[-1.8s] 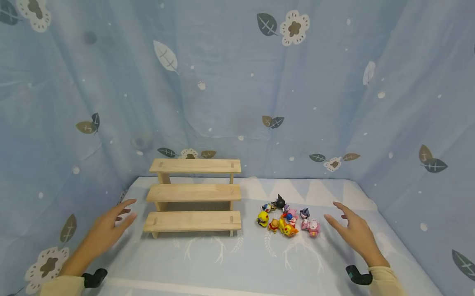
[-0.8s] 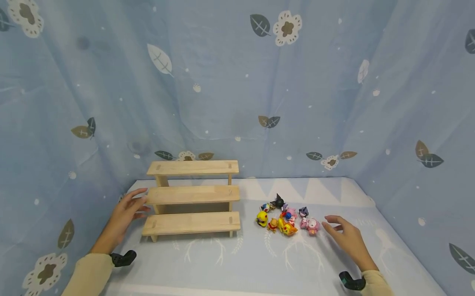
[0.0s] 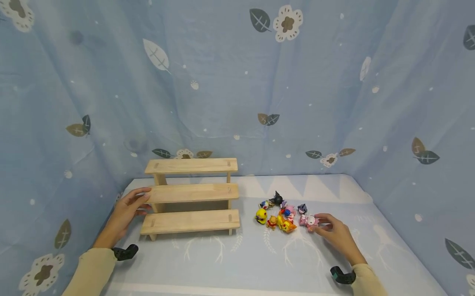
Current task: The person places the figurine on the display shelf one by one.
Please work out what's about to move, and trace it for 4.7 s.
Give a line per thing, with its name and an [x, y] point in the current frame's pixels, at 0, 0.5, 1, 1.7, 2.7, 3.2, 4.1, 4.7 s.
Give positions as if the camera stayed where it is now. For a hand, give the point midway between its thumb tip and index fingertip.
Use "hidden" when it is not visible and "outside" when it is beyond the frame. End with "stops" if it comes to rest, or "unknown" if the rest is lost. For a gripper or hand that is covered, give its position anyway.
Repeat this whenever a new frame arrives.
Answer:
pink figurine: [311, 223] [309, 222] [307, 220] [300, 215] [303, 215] [305, 215] [299, 199] [285, 192]
right hand: [311, 222] [309, 219] [306, 218] [299, 215] [300, 214] [302, 214] [296, 197] [284, 191]

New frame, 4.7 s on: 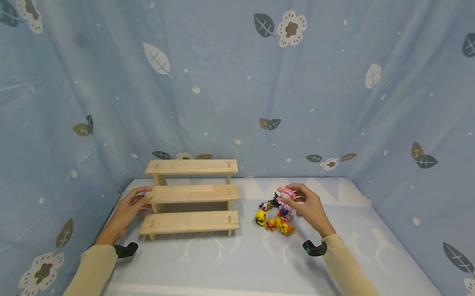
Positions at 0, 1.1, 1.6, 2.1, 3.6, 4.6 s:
pink figurine: [285, 195] [265, 186] [253, 181] [238, 175] [185, 167] [165, 162]
right hand: [283, 194] [262, 185] [249, 180] [234, 175] [181, 167] [160, 162]

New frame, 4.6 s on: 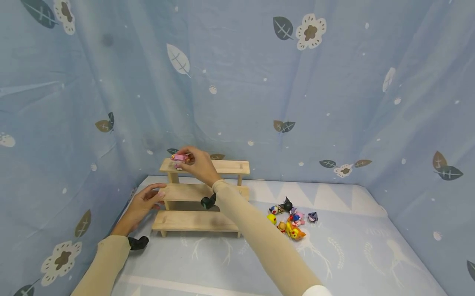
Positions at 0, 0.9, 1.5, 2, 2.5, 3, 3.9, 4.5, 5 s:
right hand: [175, 160] [187, 157] [213, 169] [246, 179] [276, 198] [278, 213] [271, 218] [267, 219] [267, 211]

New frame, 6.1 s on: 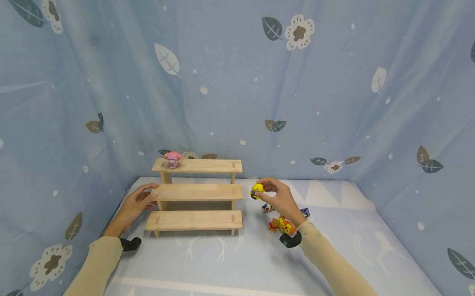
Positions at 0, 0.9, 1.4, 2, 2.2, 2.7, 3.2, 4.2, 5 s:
yellow and black figurine: [257, 192] [241, 178] [230, 172] [217, 168] [213, 167] [204, 162] stops
right hand: [254, 189] [238, 176] [228, 170] [214, 165] [209, 165] [199, 160] [197, 159] [214, 160] [255, 187]

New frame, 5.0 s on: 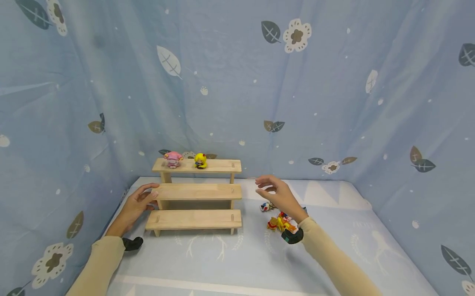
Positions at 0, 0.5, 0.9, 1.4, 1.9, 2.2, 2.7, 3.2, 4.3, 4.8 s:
orange and yellow spiky-headed figurine: [287, 226] [287, 226] [287, 226] [287, 226] [287, 225] [288, 225] [290, 223] [286, 220] [288, 205] [283, 196]
right hand: [254, 186] [276, 203] [286, 216] [284, 225] [282, 226] [284, 226] [287, 222] [283, 221] [286, 202] [281, 194]

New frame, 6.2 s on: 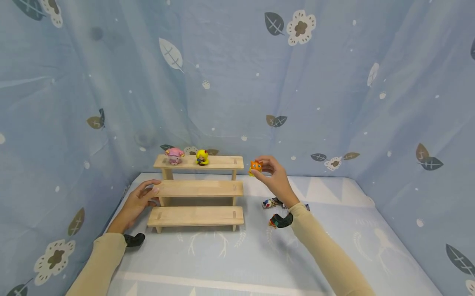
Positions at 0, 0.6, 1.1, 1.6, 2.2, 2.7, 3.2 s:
orange and yellow spiky-headed figurine: [255, 168] [239, 160] [229, 156] [226, 155] stops
right hand: [252, 166] [235, 158] [224, 153] [221, 152] [220, 154] [238, 156] [257, 170]

